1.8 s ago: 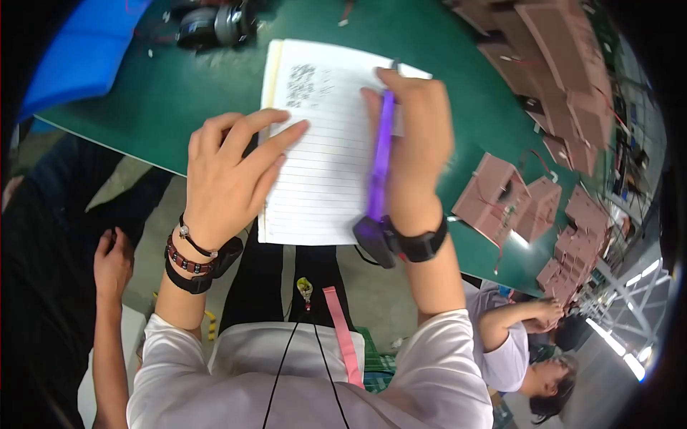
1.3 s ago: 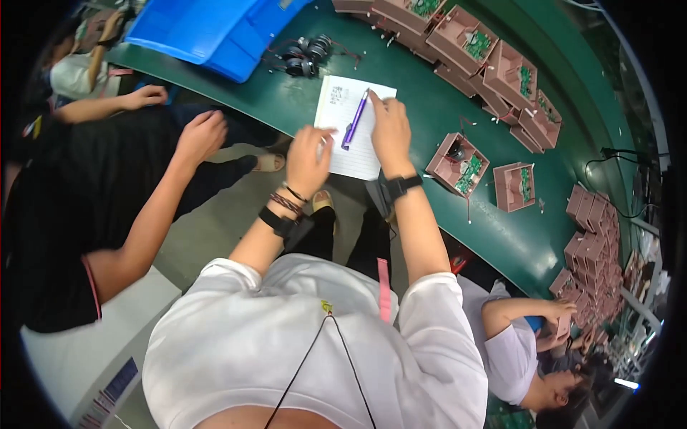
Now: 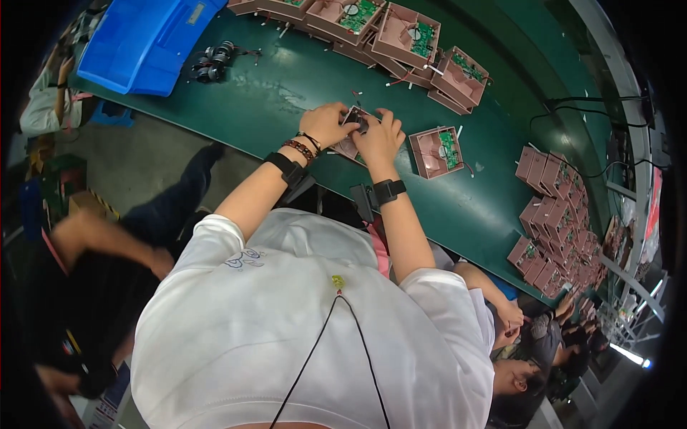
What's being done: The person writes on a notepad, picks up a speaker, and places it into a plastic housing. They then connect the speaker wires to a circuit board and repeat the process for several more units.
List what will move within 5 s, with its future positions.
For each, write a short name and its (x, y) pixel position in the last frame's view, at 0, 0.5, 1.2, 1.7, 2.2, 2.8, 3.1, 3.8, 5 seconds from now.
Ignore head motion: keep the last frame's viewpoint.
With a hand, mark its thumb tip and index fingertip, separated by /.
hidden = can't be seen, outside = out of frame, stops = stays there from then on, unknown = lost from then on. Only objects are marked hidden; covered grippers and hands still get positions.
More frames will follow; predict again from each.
pink plastic housing with circuit board: (355, 137) (358, 143) (354, 139) (359, 144) (367, 147) (360, 138) (362, 140) (360, 145) (366, 148)
left hand: (352, 125)/(342, 112) (356, 133)/(347, 122) (358, 107)/(356, 96) (372, 110)/(373, 112) (375, 128)/(374, 126) (361, 135)/(369, 124) (348, 122)/(348, 108) (346, 137)/(341, 120) (363, 133)/(367, 130)
right hand: (355, 134)/(366, 119) (357, 142)/(366, 126) (360, 135)/(376, 118) (376, 124)/(384, 118) (383, 135)/(389, 132) (356, 149)/(362, 144) (365, 153)/(369, 148) (375, 140)/(379, 136) (374, 140)/(379, 137)

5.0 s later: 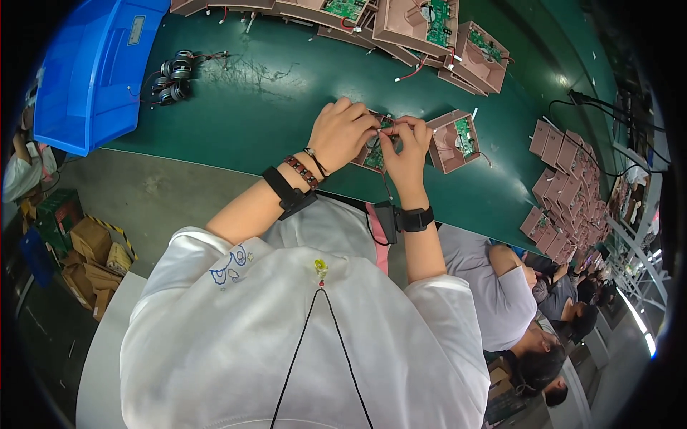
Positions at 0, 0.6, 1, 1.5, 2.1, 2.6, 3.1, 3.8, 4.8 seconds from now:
pink plastic housing with circuit board: (374, 145) (374, 146) (366, 138) (365, 139) (368, 143) (371, 142) (368, 139) (475, 193) (496, 184)
pink plastic housing with circuit board: (454, 142) (454, 142) (454, 142) (454, 142) (454, 142) (454, 142) (454, 142) (452, 142) (338, 116)
small round black speaker with wires: hidden hidden (360, 124) (359, 123) (368, 125) (372, 126) (361, 123) (484, 186) hidden
left hand: (370, 132)/(374, 128) (373, 132)/(374, 128) (354, 126)/(346, 107) (353, 127)/(344, 111) (361, 118)/(367, 108) (357, 125)/(371, 120) (327, 129)/(330, 111) (423, 126)/(414, 114) (201, 58)/(185, 53)
right hand: (382, 136)/(388, 132) (381, 138)/(389, 133) (384, 132)/(388, 129) (385, 131)/(390, 128) (383, 123)/(390, 119) (383, 129)/(390, 125) (379, 152)/(391, 148) (471, 206)/(469, 206) (351, 140)/(364, 136)

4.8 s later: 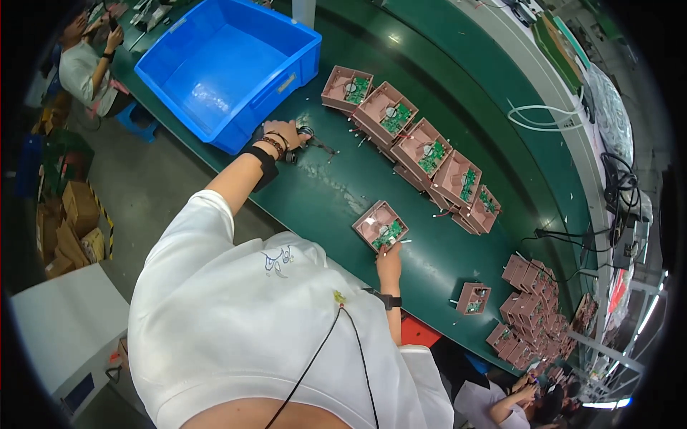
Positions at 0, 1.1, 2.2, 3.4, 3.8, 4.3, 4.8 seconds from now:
small round black speaker with wires: (297, 137) (330, 159) (400, 250) (379, 217) (377, 217) (374, 213) (372, 212)
left hand: (306, 138)/(293, 126) (335, 143)/(334, 146) (366, 232)/(362, 214) (357, 231)/(359, 223) (360, 220)/(362, 208) (368, 216)/(367, 204) (368, 216)/(374, 201)
right hand: (380, 248)/(389, 247) (378, 239)/(389, 235) (383, 251)/(397, 243) (371, 225)/(384, 215) (371, 224)/(384, 213) (371, 223)/(382, 212) (382, 219)/(389, 209)

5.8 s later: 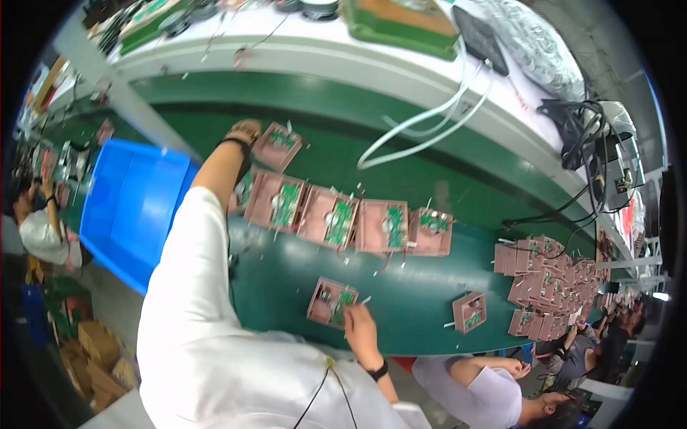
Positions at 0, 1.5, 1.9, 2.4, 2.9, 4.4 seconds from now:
pink plastic housing with circuit board: (277, 147) (237, 176) (221, 168) (242, 177) (215, 188) (237, 182)
left hand: (267, 134)/(258, 131) (202, 190)/(203, 193) (195, 173)/(194, 175) (218, 181)/(213, 179) (309, 299)/(308, 290) (234, 195)/(231, 196)
right hand: (346, 312)/(345, 310) (342, 307)/(340, 302) (344, 310)/(342, 306) (345, 313)/(342, 309) (354, 304)/(351, 300) (257, 166)/(263, 175)

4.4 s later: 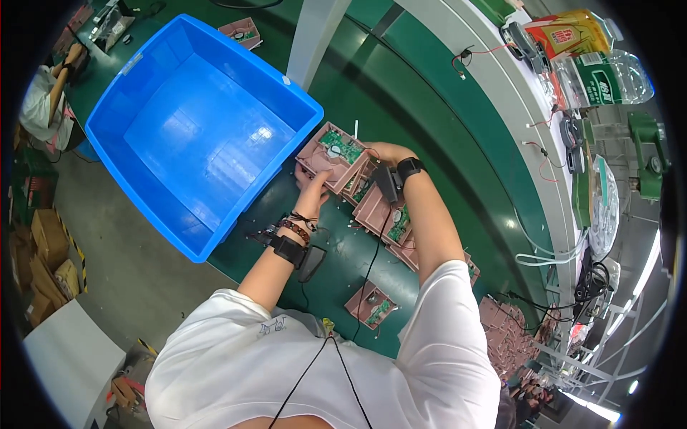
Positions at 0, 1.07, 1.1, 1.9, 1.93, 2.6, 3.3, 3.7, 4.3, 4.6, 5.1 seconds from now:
pink plastic housing with circuit board: (332, 156) (359, 164) (359, 162) (363, 167) stops
left hand: (328, 170)/(306, 160) (355, 171)/(318, 154) (354, 170)/(317, 153) (344, 259)/(343, 248) (346, 267)/(347, 256) (350, 291)/(354, 281) (382, 302)/(381, 298) (381, 301)/(381, 298) (379, 293)/(381, 286) (361, 286)/(364, 275) (355, 289)/(358, 275)
right hand: (354, 149)/(351, 158) (374, 153)/(372, 163) (373, 153)/(371, 163) (427, 335)/(424, 322) (417, 340)/(413, 329) (386, 295)/(391, 291) (388, 301)/(392, 298) (386, 303)/(390, 301) (384, 295)/(387, 294) (377, 295)/(380, 295) (375, 295)/(379, 294)

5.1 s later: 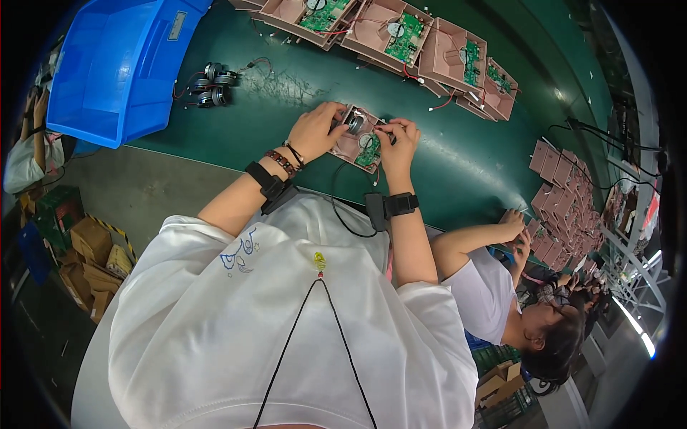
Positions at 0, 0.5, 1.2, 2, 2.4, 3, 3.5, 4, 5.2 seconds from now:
pink plastic housing with circuit board: (359, 139) (358, 140) (359, 142) (355, 141) (361, 139) (499, 161) stops
pink plastic housing with circuit board: outside outside outside outside outside outside (433, 32) (445, 37) (438, 155)
left hand: (342, 127)/(340, 108) (344, 130)/(342, 114) (363, 125)/(365, 111) (360, 120)/(359, 115) (329, 118)/(330, 103) (341, 139)/(345, 128) (339, 144)/(340, 134) (337, 140)/(339, 129) (243, 94)/(235, 86)
right hand: (376, 132)/(381, 130) (381, 130)/(381, 126) (374, 133)/(380, 126) (373, 128)/(381, 125) (388, 139)/(399, 141) (532, 120)/(535, 118) (454, 29)/(457, 24) (474, 29)/(474, 28) (464, 144)/(464, 140)

